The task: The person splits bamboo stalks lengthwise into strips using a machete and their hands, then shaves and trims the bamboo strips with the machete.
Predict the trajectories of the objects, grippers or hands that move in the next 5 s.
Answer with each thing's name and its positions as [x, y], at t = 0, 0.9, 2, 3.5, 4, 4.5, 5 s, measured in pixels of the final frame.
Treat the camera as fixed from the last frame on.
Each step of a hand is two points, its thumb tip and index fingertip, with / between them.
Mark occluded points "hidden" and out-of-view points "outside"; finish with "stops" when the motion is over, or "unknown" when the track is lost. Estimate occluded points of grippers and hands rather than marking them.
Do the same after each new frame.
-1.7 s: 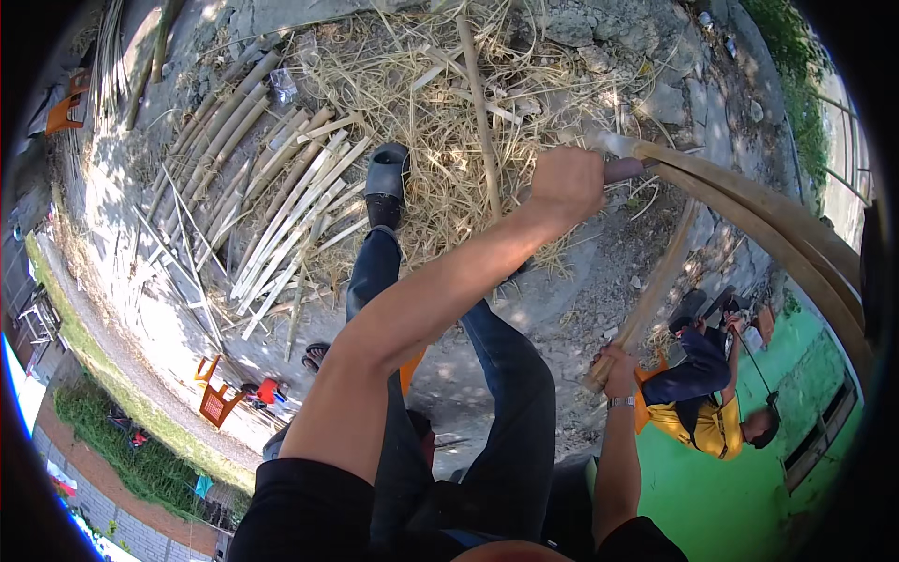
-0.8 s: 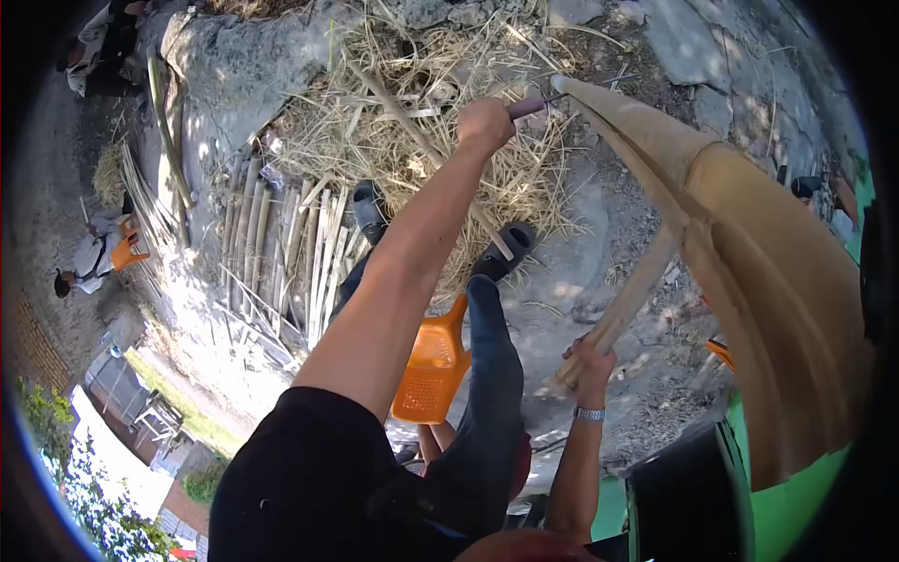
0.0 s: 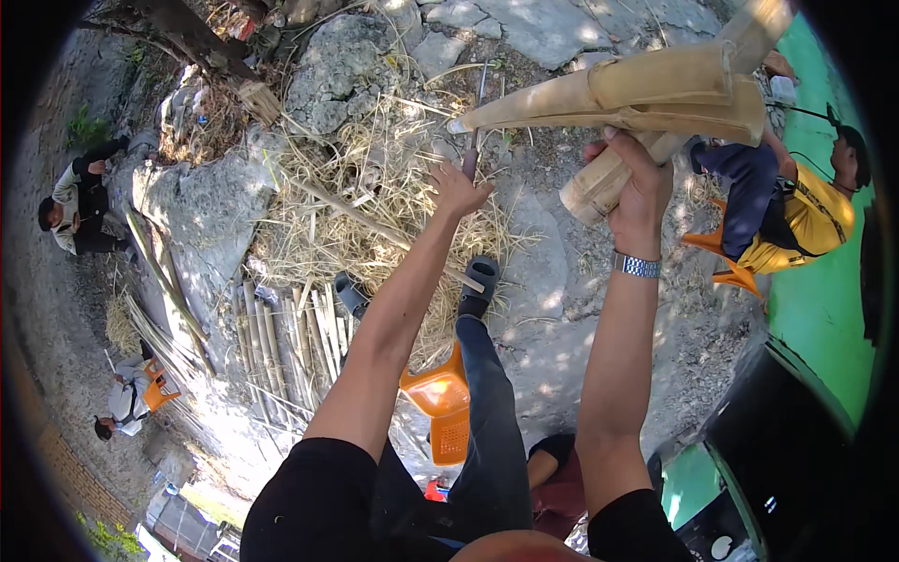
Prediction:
machete with brown handle: [473, 143] [473, 143] [473, 143] [425, 199] [436, 153] [456, 177] [460, 185]
thick bamboo club: [667, 140] [586, 215] [567, 250] [516, 184] [494, 234] [546, 378] [534, 356]
partly split bamboo stalk: [604, 96] outside [313, 127] [450, 184] [440, 185] [479, 192] [499, 186]
left hand: [487, 180]/[442, 158] outside [223, 119]/[224, 68] [415, 231]/[389, 198] [403, 207]/[396, 188] [409, 229]/[403, 224] [414, 230]/[409, 223]
right hand: [614, 125]/[616, 114] [551, 314]/[554, 307] [515, 322]/[516, 322] [463, 184]/[473, 162] [484, 210]/[483, 208] [520, 375]/[525, 351] [491, 370]/[501, 364]

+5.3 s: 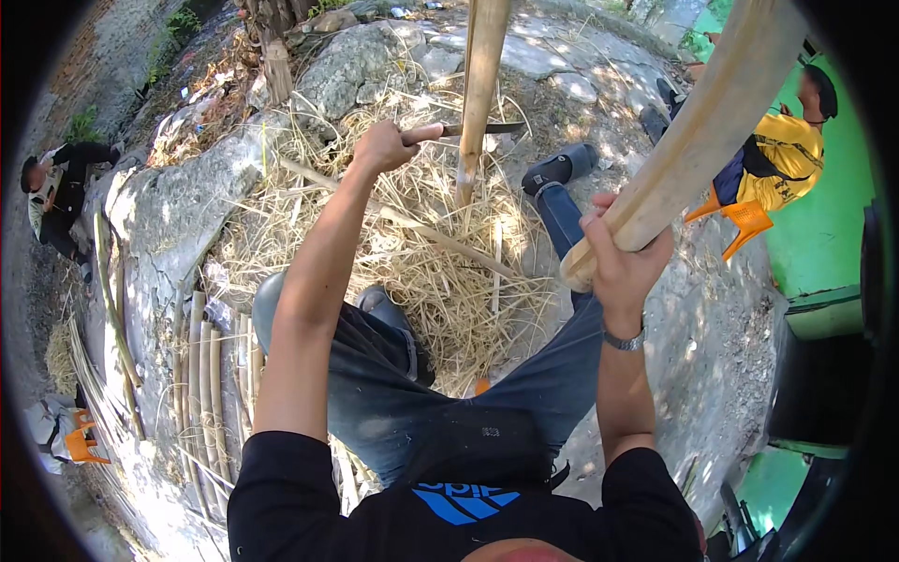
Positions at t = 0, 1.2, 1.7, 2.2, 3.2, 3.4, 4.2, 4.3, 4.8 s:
machete with brown handle: [454, 131] [462, 121] [451, 132] [506, 128] [489, 144] stops
thick bamboo club: [695, 148] [726, 174] [648, 111] [708, 100] [580, 128] [537, 151] [515, 186] [515, 187] [561, 159]
partly split bamboo stalk: [483, 63] [483, 115] [451, 82] [539, 103] [537, 95] [553, 77] [552, 100] [552, 94] [523, 124]
left hand: [420, 148]/[405, 147] [412, 126]/[407, 133] [414, 147]/[408, 145] [482, 121]/[475, 125] [457, 148]/[448, 144] [452, 154]/[443, 149] [458, 154]/[452, 129] [456, 136]/[457, 102] [445, 153]/[440, 157]
right hand: [591, 213]/[616, 190] [688, 168]/[678, 156] [611, 165]/[610, 162] [653, 100]/[656, 89] [560, 204]/[566, 198] [531, 242]/[537, 232] [514, 278]/[518, 268] [511, 276]/[516, 266] [539, 256]/[558, 239]

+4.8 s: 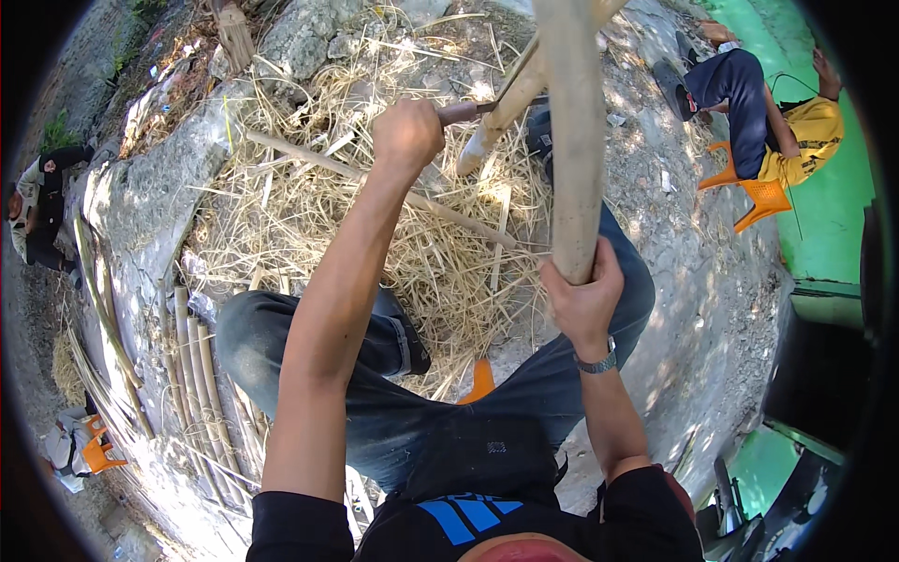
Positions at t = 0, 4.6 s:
thick bamboo club: [579, 133] [568, 162]
partly split bamboo stalk: [527, 81] [478, 27]
right hand: [547, 257]/[571, 235] [557, 255]/[556, 253]

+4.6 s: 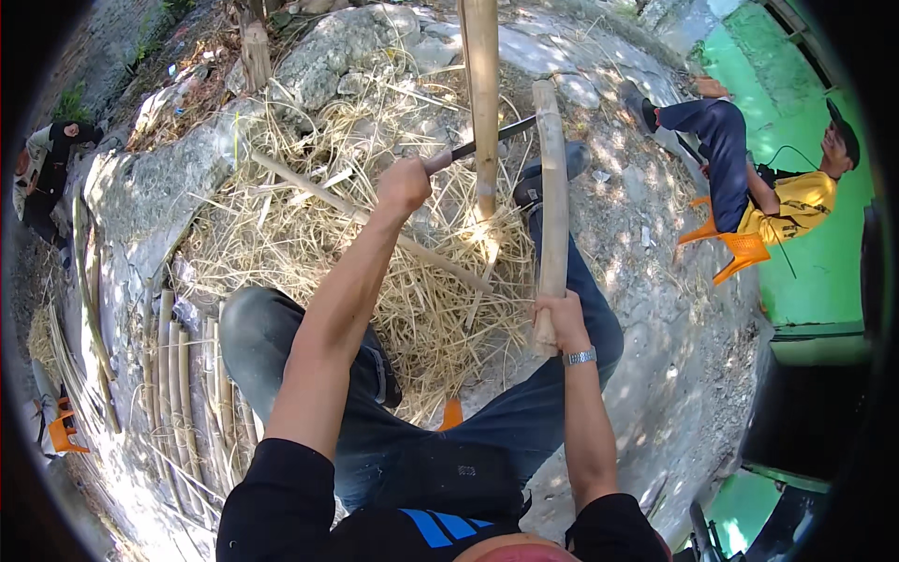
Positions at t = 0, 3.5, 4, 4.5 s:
thick bamboo club: [555, 211] [793, 270] [540, 220] hidden
partly split bamboo stalk: [483, 77] [506, 142] [495, 146] [488, 168]
right hand: [538, 298]/[537, 296] [807, 259]/[812, 209] [524, 257]/[524, 259] unknown

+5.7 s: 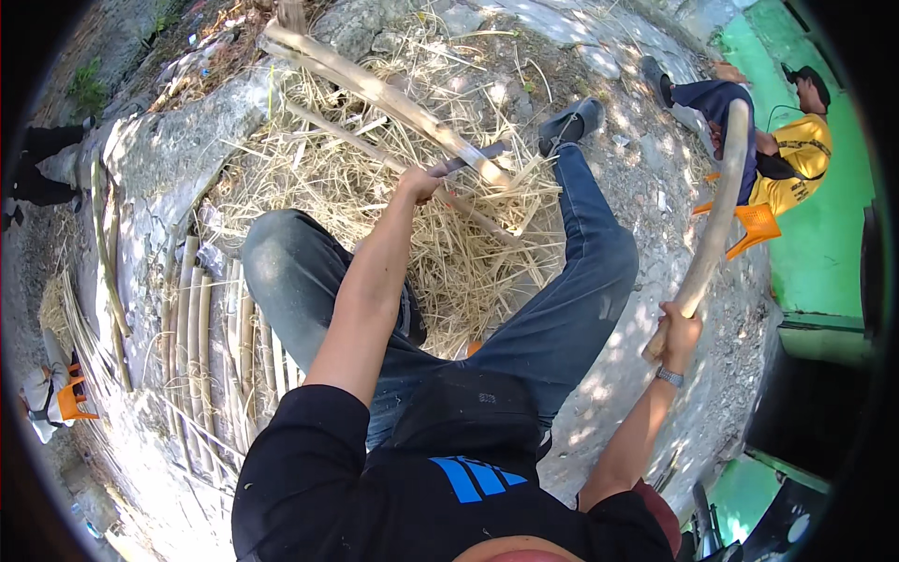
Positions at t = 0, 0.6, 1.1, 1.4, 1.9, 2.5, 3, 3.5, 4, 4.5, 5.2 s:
machete with brown handle: [461, 162] [432, 156] [428, 150] [435, 151] [455, 71] [458, 166] [482, 119] [482, 92] [482, 57] [462, 104] [415, 160]
thick bamboo club: [718, 225] [641, 213] [584, 207] stops
partly split bamboo stalk: [386, 98] [343, 98] [369, 110] [364, 108] [346, 57] [357, 111] [357, 111] [386, 125] [407, 114] [364, 162] [381, 178]
long flat bamboo strip: hidden hidden hidden hidden hidden hidden hidden hidden [325, 93] [330, 132] [324, 153]
left hand: [426, 177]/[416, 183] [427, 167]/[418, 169] [442, 148]/[427, 164] [434, 151]/[424, 169] [467, 77]/[465, 97] [507, 168]/[491, 166] [393, 161]/[381, 170] [382, 146]/[380, 157] [348, 94]/[336, 101] [302, 80]/[301, 83] [299, 131]/[317, 107]
right hand: [660, 289]/[665, 291] [709, 263]/[710, 253] [524, 183]/[530, 160] [525, 179]/[531, 161] [624, 206]/[629, 182] [474, 148]/[488, 160] [508, 122]/[537, 125] [588, 34]/[604, 79] [504, 94]/[520, 106] [493, 153]/[491, 166] [433, 180]/[422, 173]

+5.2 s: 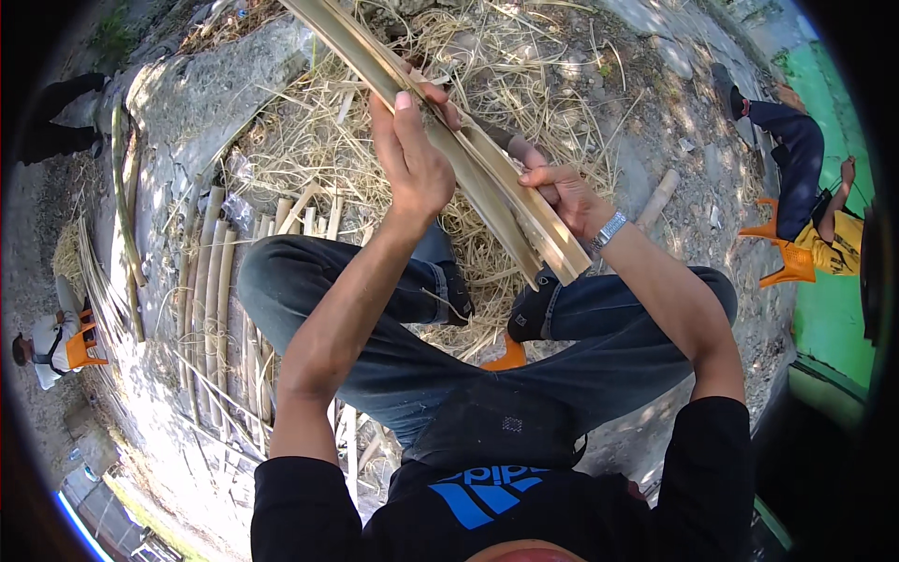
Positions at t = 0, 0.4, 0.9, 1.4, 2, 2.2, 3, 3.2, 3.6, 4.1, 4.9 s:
machete with brown handle: [508, 142] [546, 83] [517, 85] [538, 71] [602, 86] [628, 99] [717, 91] [648, 97] [511, 110] [498, 58] [466, 54]
partly split bamboo stalk: [499, 171] [483, 133] [496, 123] [509, 104] [536, 77] [548, 85] [505, 155] stops
long flat bamboo strip: [421, 119] [404, 113] [447, 100] [428, 84] [410, 80] [391, 59] [540, 99] [497, 119] [445, 133] [354, 151] [343, 209]
left hand: [395, 87]/[419, 63] [409, 101]/[413, 79] [476, 128]/[468, 85] [455, 119]/[464, 99] [407, 111]/[426, 98] [391, 91]/[401, 80] [547, 92]/[548, 109] [511, 100]/[516, 118] [454, 112]/[480, 118] [325, 184]/[374, 170] [331, 234]/[372, 212]
right hand: [526, 169]/[512, 156] [534, 158]/[548, 152] [549, 160]/[553, 152] [583, 141]/[577, 122] [649, 130]/[650, 119] [660, 138]/[663, 129] [707, 124]/[698, 113] [635, 152]/[627, 153] [507, 163]/[512, 177] [497, 124]/[492, 133] [462, 117]/[465, 144]

